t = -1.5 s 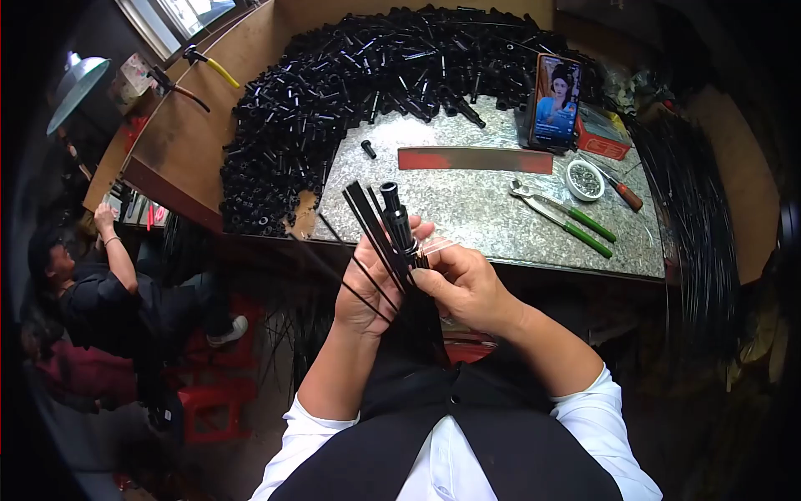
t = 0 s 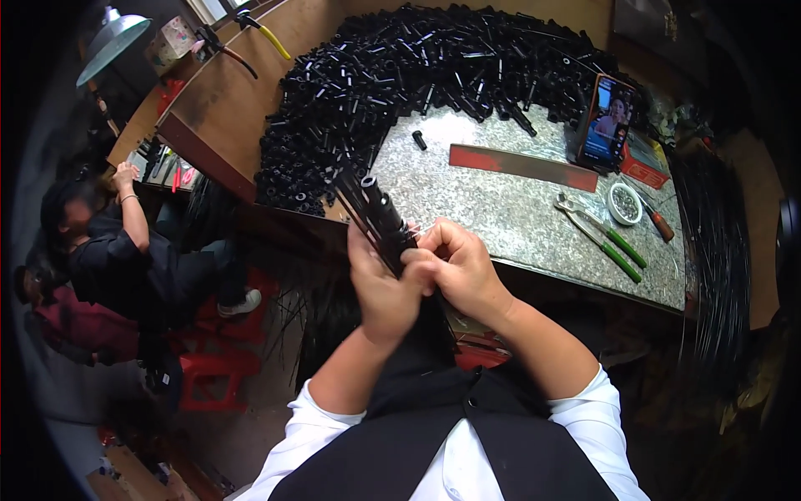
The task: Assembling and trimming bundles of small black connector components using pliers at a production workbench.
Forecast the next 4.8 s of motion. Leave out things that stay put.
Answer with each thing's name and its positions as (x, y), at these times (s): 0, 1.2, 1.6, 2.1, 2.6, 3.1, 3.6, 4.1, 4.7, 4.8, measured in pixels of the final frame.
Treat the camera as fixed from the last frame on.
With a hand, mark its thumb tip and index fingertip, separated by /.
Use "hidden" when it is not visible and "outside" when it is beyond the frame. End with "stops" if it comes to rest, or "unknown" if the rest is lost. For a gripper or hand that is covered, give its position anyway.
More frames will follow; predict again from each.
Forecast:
bundle of black umbrella ribs with runner: (390, 240) (374, 253) (405, 249) (490, 248) (429, 240) (235, 252) (368, 240) (198, 318) (242, 287) (262, 291)
green-handled pliers: (596, 232) (596, 232) (596, 232) (580, 229) (597, 230) (596, 219) (595, 220) (603, 203) (602, 210) (598, 212)
left hand: (428, 249)/(379, 205) (404, 256)/(385, 241) (440, 259)/(434, 247) (521, 265)/(510, 271) (455, 251)/(435, 262) (254, 249)/(261, 245) (392, 258)/(385, 243) (206, 318)/(230, 324) (262, 286)/(278, 293) (292, 299)/(307, 305)
right hand: (409, 255)/(428, 259) (401, 270)/(413, 271) (530, 281)/(540, 253) (594, 264)/(609, 248) (615, 249)/(623, 248) (611, 242)/(620, 242) (612, 240)/(619, 239) (626, 229)/(631, 223) (621, 236)/(630, 228) (615, 238)/(627, 231)

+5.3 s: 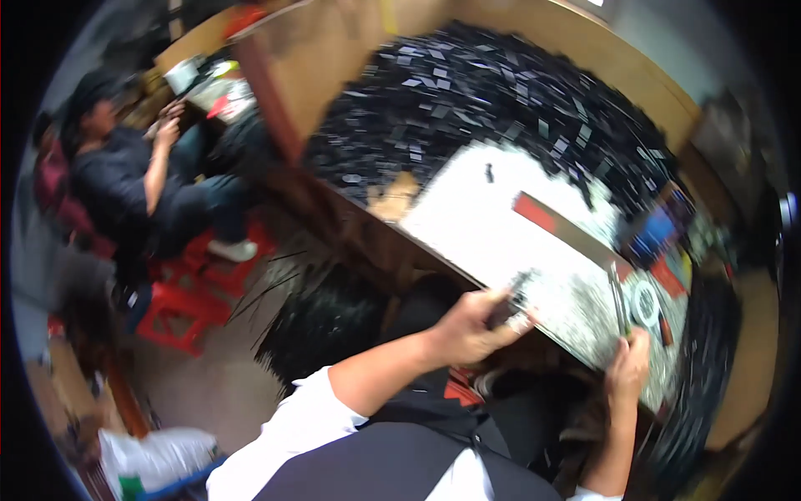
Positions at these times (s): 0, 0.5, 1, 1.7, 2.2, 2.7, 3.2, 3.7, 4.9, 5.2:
bundle of black umbrella ribs with runner: (508, 304) (478, 301) (476, 303) (481, 308) (490, 318) (488, 319) (479, 324) (478, 315) (481, 294) (497, 315)
green-handled pliers: (621, 307) (554, 326) (537, 339) (523, 354) (521, 362) (525, 363) (522, 369) (517, 371) (572, 371) (578, 361)
left hand: (523, 322)/(526, 317) (505, 356)/(501, 293) (504, 357)/(505, 298) (506, 358)/(508, 324) (500, 372)/(511, 329) (507, 368)/(511, 320) (497, 377)/(500, 313) (488, 370)/(502, 310) (479, 324)/(485, 315) (511, 365)/(502, 326)
right hand: (626, 339)/(631, 333) (581, 343)/(600, 338) (563, 359)/(579, 348) (543, 385)/(553, 375) (539, 392)/(542, 375) (530, 393)/(543, 365) (530, 395)/(537, 388) (528, 400)/(544, 394) (561, 394)/(588, 405) (599, 370)/(622, 373)

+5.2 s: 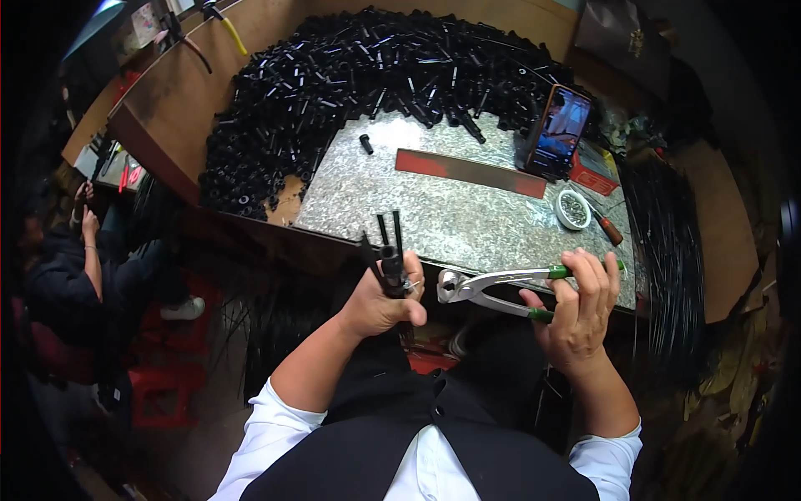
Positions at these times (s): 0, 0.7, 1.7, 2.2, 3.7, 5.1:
bundle of black umbrella ribs with runner: (392, 276) (413, 279) (420, 309) (401, 290) (446, 286) (426, 278)
green-handled pliers: (501, 289) (492, 295) (479, 346) (483, 319) (499, 315) (486, 300)
left hand: (421, 318)/(408, 284) (451, 318)/(422, 290) (437, 356)/(446, 311) (435, 332)/(439, 289) (470, 339)/(468, 293) (462, 322)/(462, 276)
right hand: (532, 289)/(557, 283) (533, 293)/(552, 303) (504, 380)/(516, 359) (517, 347)/(541, 311) (538, 341)/(516, 291) (500, 307)/(508, 291)

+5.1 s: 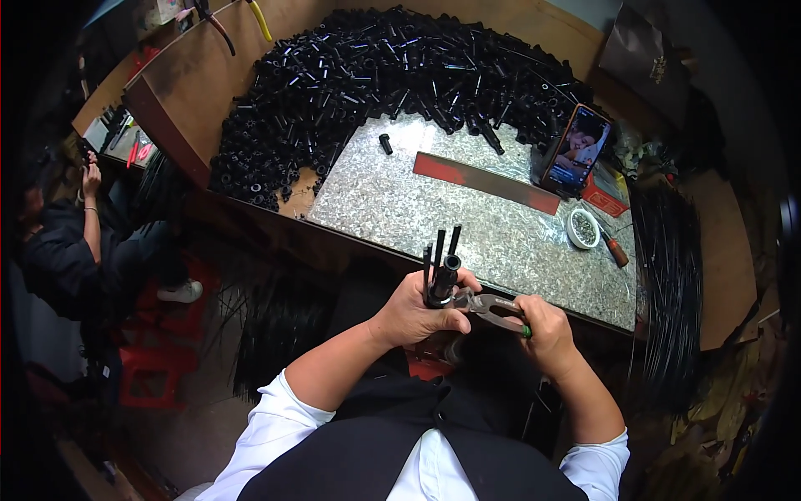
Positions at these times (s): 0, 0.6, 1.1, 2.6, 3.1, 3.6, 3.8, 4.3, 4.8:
bundle of black umbrella ribs with runner: (441, 283) (411, 292) (414, 294) (431, 317) (422, 305) (422, 307) (425, 308) (423, 307) (396, 294)
green-handled pliers: (494, 309) (567, 200) (558, 197) (538, 267) (490, 315) (477, 314) (476, 314) (484, 316) (478, 262)
left hand: (474, 330)/(475, 284) (443, 329)/(442, 276) (446, 334)/(445, 279) (462, 359)/(458, 279) (448, 348)/(443, 266) (448, 347)/(455, 315) (451, 351)/(455, 323) (453, 350)/(449, 269) (427, 342)/(437, 269)
right hand: (507, 318)/(517, 303) (582, 227)/(589, 226) (579, 225)/(582, 221) (477, 299)/(473, 296) (446, 321)/(449, 310) (446, 323)/(450, 314) (446, 322)/(452, 313) (445, 323)/(453, 315) (442, 329)/(460, 306)

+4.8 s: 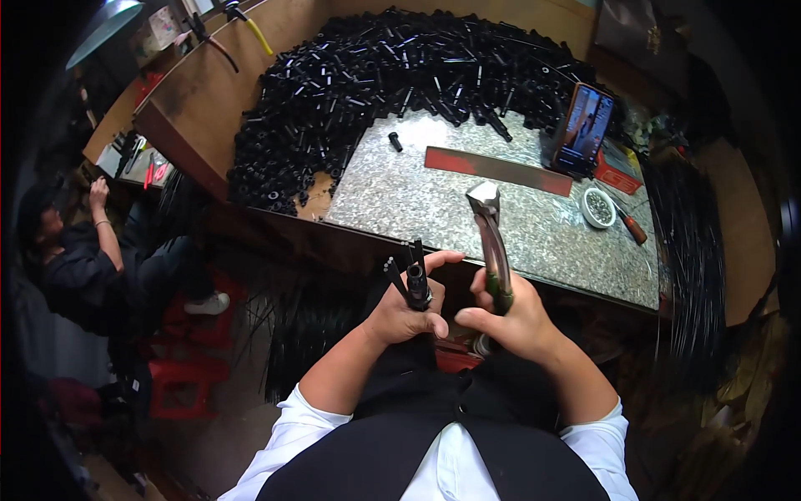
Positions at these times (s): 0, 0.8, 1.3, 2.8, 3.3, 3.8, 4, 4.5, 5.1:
bundle of black umbrella ribs with runner: (416, 286) (410, 281) (416, 282) (326, 245) (620, 313) (475, 309) (480, 300) (513, 287) (525, 267)
green-handled pliers: (493, 248) (479, 307) (482, 309) (549, 234) (609, 262) stops
left hand: (447, 331)/(454, 259) (437, 327)/(460, 283) (454, 329)/(463, 280) (356, 222)/(351, 250) (418, 265)/(482, 304) (482, 238)/(459, 162) (504, 221)/(507, 200) (521, 213)/(526, 206) (557, 202)/(547, 191)
right hand: (463, 317)/(479, 293) (513, 318)/(503, 281) (515, 321)/(504, 282) (513, 277)/(528, 242) (568, 308)/(560, 295) (441, 340)/(455, 335) (441, 347)/(454, 342) (531, 257)/(517, 254) (542, 229)/(541, 211)

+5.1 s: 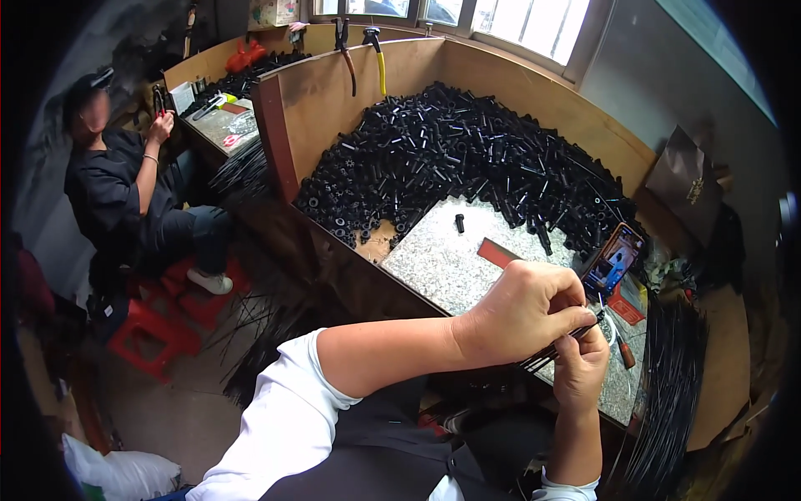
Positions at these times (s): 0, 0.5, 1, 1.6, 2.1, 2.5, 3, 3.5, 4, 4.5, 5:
bundle of black umbrella ribs with runner: (543, 356) (537, 353) (534, 350) (521, 353) (525, 354) (528, 354) (526, 360) (529, 359) (528, 329) (489, 323) (485, 315)
small black plastic notch cap: hidden hidden (420, 213) (553, 282) (554, 288) (557, 298) (551, 300) (555, 296) (543, 255) (497, 284) (490, 300)
left hand: (583, 315)/(579, 305) (376, 217)/(369, 217) (424, 217)/(421, 213) (537, 287)/(558, 269) (542, 300)/(560, 281) (538, 299)/(557, 289) (547, 302)/(568, 288) (547, 303)/(568, 289) (549, 278)/(544, 242) (507, 303)/(511, 280) (503, 312)/(507, 296)
right hand: (561, 332)/(564, 319) (563, 333)/(568, 317) (553, 324)/(558, 319) (538, 326)/(540, 314) (531, 324)/(532, 313) (534, 328)/(520, 313) (545, 335)/(507, 334) (548, 327)/(511, 329) (526, 293)/(522, 293) (491, 314)/(485, 315) (482, 321)/(488, 324)

